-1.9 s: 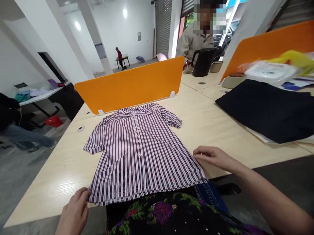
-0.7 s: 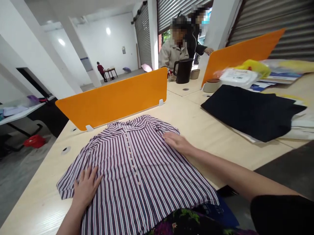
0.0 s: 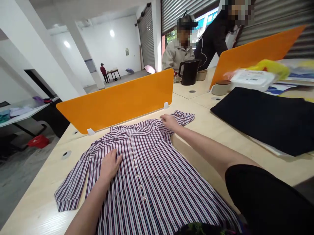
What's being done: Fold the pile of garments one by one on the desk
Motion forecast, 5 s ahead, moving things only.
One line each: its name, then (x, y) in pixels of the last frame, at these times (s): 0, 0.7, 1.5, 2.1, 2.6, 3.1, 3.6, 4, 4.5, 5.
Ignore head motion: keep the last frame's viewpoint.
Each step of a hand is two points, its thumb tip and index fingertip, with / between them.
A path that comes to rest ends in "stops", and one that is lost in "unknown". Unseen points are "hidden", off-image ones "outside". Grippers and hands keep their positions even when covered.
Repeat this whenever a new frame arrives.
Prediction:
striped button shirt: (142, 176) (141, 171) (138, 170) (140, 178) (141, 182) (142, 169) (142, 169) (142, 169) (142, 169) hidden
left hand: (123, 156)/(119, 149) (124, 157)/(120, 149) (121, 134)/(118, 130) (111, 170)/(109, 159) (119, 229)/(117, 203) (159, 197)/(156, 175) (161, 198)/(158, 177) (161, 197)/(160, 177) (161, 200)/(160, 179) (164, 204)/(163, 181)
right hand: (162, 119)/(160, 119) (138, 116)/(136, 115) (136, 132)/(135, 126) (154, 156)/(150, 145) (191, 199)/(179, 174) (190, 193)/(180, 173) (191, 192)/(182, 169) (190, 192)/(181, 171) (193, 151)/(188, 145) unknown

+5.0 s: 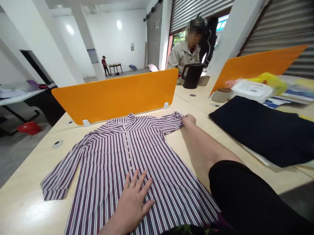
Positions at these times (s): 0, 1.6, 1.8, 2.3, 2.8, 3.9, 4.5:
striped button shirt: hidden hidden (131, 175) (132, 174) (133, 171) (134, 172) (136, 165)

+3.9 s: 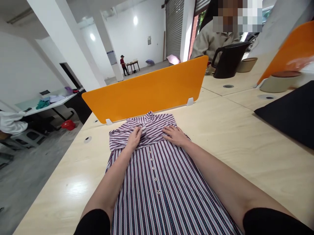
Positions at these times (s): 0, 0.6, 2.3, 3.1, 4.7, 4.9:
striped button shirt: (155, 171) (157, 165) (153, 169) (153, 171) (156, 189) (152, 177)
left hand: (139, 131)/(141, 129) (134, 145)/(129, 137) outside unknown
right hand: (164, 136)/(162, 131) (164, 139)/(162, 133) outside outside unknown

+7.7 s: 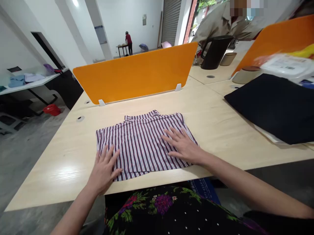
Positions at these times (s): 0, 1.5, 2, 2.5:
striped button shirt: (145, 145) (139, 144) (121, 154) (119, 155)
left hand: (121, 169)/(121, 153) (183, 152)/(186, 150) (102, 178)/(99, 176) (120, 173)/(124, 167)

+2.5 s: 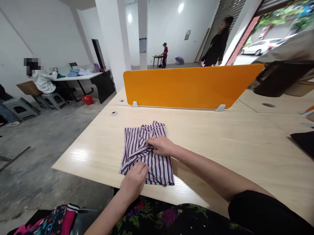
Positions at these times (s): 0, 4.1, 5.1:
navy blazer: (305, 144) (286, 141) (171, 155)
left hand: (146, 174)/(150, 169) (142, 164)/(136, 158) (125, 152)/(118, 146)
right hand: (151, 148)/(147, 145) (197, 158)/(189, 149) (183, 148)/(179, 135)

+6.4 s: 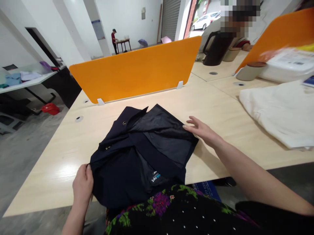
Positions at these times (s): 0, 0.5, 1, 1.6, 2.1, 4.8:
navy blazer: (142, 157) (126, 155) (126, 151) (132, 145) (131, 148) (143, 132)
left hand: (90, 166)/(92, 170) (172, 183)/(173, 180) (113, 147)/(111, 147) (123, 152)/(120, 151) (99, 134)/(98, 133) (106, 137)/(100, 131)
right hand: (182, 126)/(186, 117) (119, 112)/(111, 97) (149, 159)/(143, 159) (150, 140)/(146, 129) (151, 137)/(149, 130) (172, 115)/(168, 110)

